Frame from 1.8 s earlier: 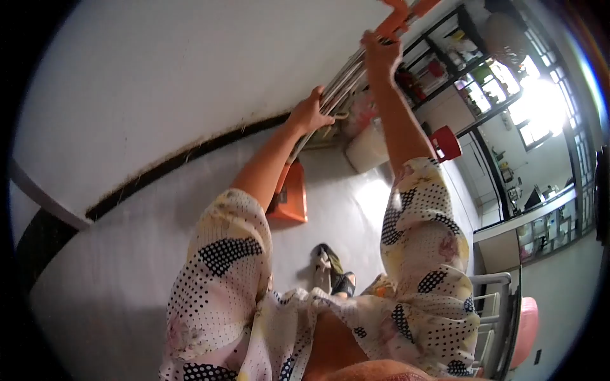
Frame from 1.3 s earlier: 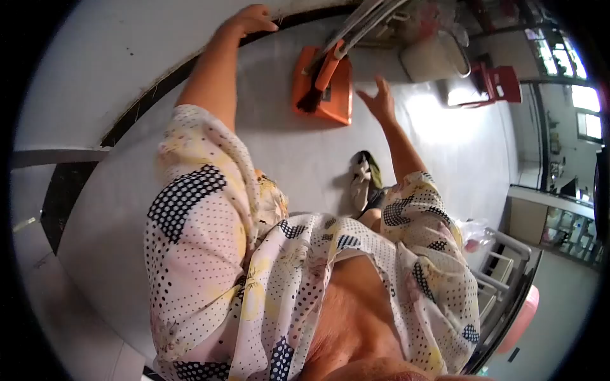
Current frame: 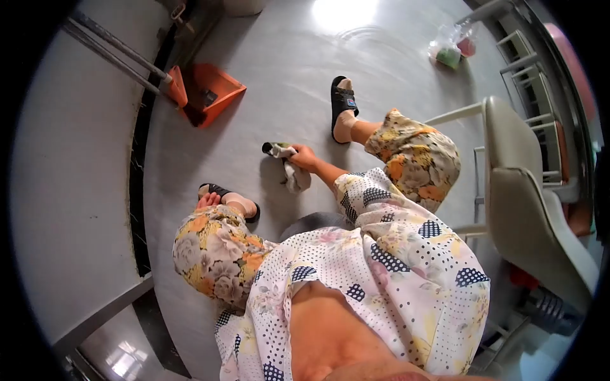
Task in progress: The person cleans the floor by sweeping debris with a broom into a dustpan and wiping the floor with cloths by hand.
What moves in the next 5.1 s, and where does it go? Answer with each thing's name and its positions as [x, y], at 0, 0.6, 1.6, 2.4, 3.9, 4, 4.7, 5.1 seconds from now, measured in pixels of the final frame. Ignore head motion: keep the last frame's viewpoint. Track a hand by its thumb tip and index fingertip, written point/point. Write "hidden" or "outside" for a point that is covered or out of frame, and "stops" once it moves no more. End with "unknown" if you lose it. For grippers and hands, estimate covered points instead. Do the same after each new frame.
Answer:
green and dark gray cloth: [276, 150] [344, 68] [441, 84] [287, 139] [287, 201] [280, 199] [408, 80] [379, 72]
white cloth: [295, 171] [351, 97] [427, 77] [299, 163] [290, 217] [283, 210] [388, 116] [354, 93]
left hand: [204, 196]/[209, 191] [171, 218]/[174, 208] [200, 283]/[195, 273] [231, 230]/[235, 208] [200, 249]/[195, 231] [203, 257]/[200, 236] [220, 236]/[209, 218] [219, 190]/[197, 190]
right hand: [290, 159]/[285, 150] [348, 82]/[349, 70] [420, 78]/[431, 72] [290, 162]/[278, 152] [293, 205]/[284, 203] [288, 196]/[279, 193] [386, 84]/[395, 73] [356, 83]/[362, 62]

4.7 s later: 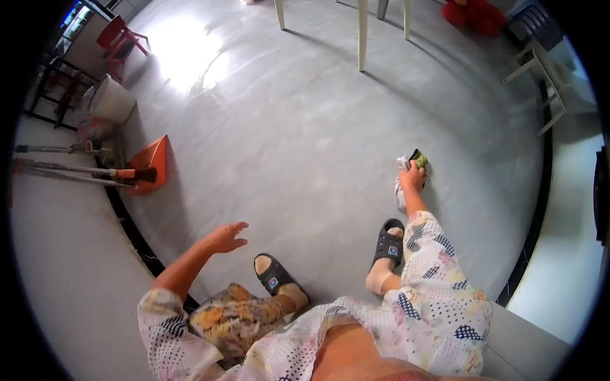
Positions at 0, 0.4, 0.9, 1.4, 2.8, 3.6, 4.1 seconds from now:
green and dark gray cloth: [417, 162] [397, 146] [378, 177] [343, 277] [405, 259] [399, 302] [403, 305]
white cloth: [403, 186] [380, 154] [371, 209] [369, 291] [414, 301] [417, 327] [431, 332]
left hand: [245, 238]/[244, 221] [261, 212]/[245, 201] [321, 316]/[305, 308] [310, 266]/[301, 255] [302, 311]/[288, 301] [331, 350]/[321, 338] [339, 354]/[329, 343]
right hand: [404, 169]/[410, 161] [383, 158]/[388, 143] [369, 197]/[364, 181] [342, 290]/[331, 288] [392, 279]/[399, 258] [401, 315]/[399, 304] [405, 260]/[406, 245]

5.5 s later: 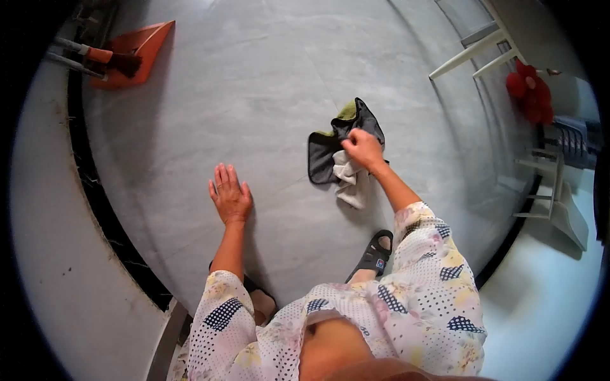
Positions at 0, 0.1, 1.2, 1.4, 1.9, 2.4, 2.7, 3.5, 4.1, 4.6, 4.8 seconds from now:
green and dark gray cloth: [345, 136] [346, 128] [271, 188] [280, 184] [274, 191] [270, 194] [197, 183] [239, 89] [192, 176] [139, 143] [212, 117]
white cloth: [350, 179] [350, 179] [350, 179] [347, 180] [314, 86] [322, 113] [363, 132] [360, 132] [357, 138] stops
right hand: [348, 138]/[354, 137] [362, 125]/[367, 127] [294, 199]/[288, 175] [341, 179]/[342, 160] [300, 83]/[307, 66] [319, 110]/[317, 91] [359, 134]/[363, 112] [356, 134]/[359, 113] stops

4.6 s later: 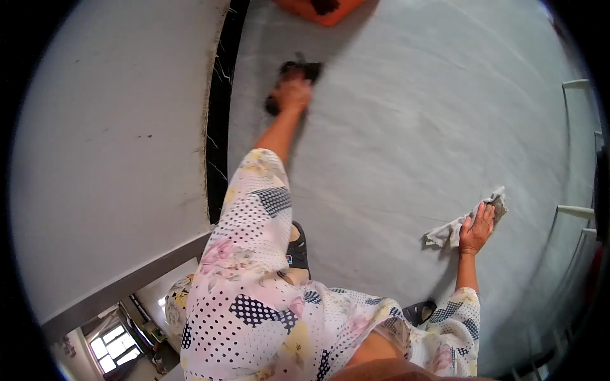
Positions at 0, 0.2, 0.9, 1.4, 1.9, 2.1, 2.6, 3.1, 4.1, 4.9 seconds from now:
green and dark gray cloth: [293, 84] [374, 114] [370, 259] [319, 308] [352, 289] [373, 275] [268, 200] [250, 201] [330, 312] [305, 323]
white cloth: [471, 220] [470, 221] [407, 283] [353, 310] [382, 315] [425, 337] outside outside [347, 340] [324, 337]
left hand: [308, 84]/[303, 71] [386, 123]/[391, 107] [373, 276]/[391, 270] [333, 313]/[348, 306] [357, 292]/[368, 269] [376, 279]/[389, 255] [272, 196]/[264, 178] [254, 205]/[253, 185] [324, 322]/[344, 322] [294, 323]/[307, 315]
right hand: [470, 217]/[483, 202] [470, 217]/[484, 202] [387, 277]/[401, 268] [349, 301]/[351, 297] [413, 310]/[416, 302] [447, 342]/[452, 336] outside outside [335, 328]/[346, 323] [340, 333]/[350, 327]

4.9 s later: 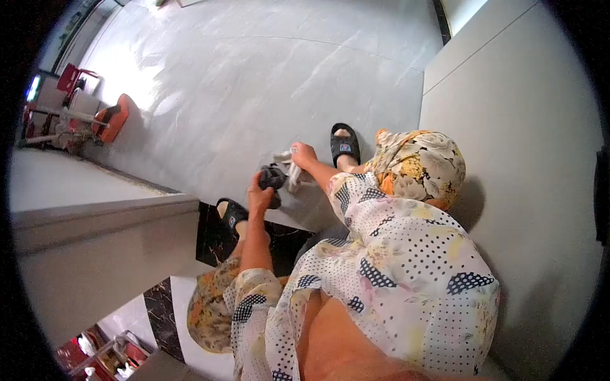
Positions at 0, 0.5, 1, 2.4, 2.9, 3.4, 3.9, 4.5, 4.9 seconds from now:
green and dark gray cloth: [272, 181] [223, 178] [220, 177] [230, 193] [268, 182] [282, 193] [262, 189] [218, 192] [212, 205]
white cloth: [294, 169] [314, 113] [343, 109] [302, 190] [303, 197] [312, 201] [287, 185] [358, 120] [379, 125]
left hand: [269, 191]/[262, 175] [224, 185]/[214, 171] [232, 175]/[221, 163] [242, 191]/[233, 177] [281, 183]/[281, 169] [291, 194]/[291, 185] [250, 174]/[248, 172] [213, 187]/[204, 186] [212, 206]/[201, 202]
right hand: [293, 155]/[293, 148] [319, 106]/[320, 97] [334, 111]/[341, 95] [301, 203]/[291, 190] [294, 214]/[286, 202] [299, 210]/[296, 202] [287, 173]/[285, 168] [364, 112]/[366, 105] [372, 120]/[385, 114]

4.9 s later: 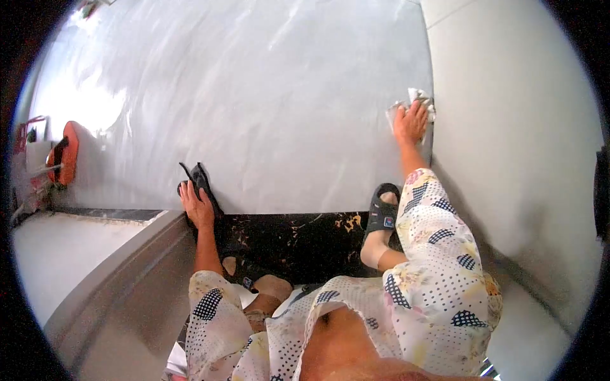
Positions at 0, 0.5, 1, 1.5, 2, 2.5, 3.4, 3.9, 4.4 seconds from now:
green and dark gray cloth: [200, 187] [209, 138] [268, 181] [294, 203] [288, 193] [256, 208] [248, 227] [250, 222] [250, 244]
white cloth: [413, 113] [372, 79] [305, 162] [322, 193] [302, 175] [318, 138] [355, 107] [288, 229] [356, 165]
left hand: [200, 188]/[188, 181] [222, 132]/[209, 121] [285, 177]/[278, 161] [307, 214]/[301, 191] [286, 189]/[279, 176] [252, 202]/[240, 190] [251, 224]/[238, 210] [253, 217]/[240, 205] [252, 230]/[245, 217]
right hand: [403, 106]/[420, 100] [359, 88]/[365, 73] [298, 180]/[290, 167] [317, 203]/[311, 195] [303, 165]/[300, 163] [320, 122]/[319, 119] [349, 116]/[344, 108] [299, 223]/[290, 219] [348, 174]/[347, 159]

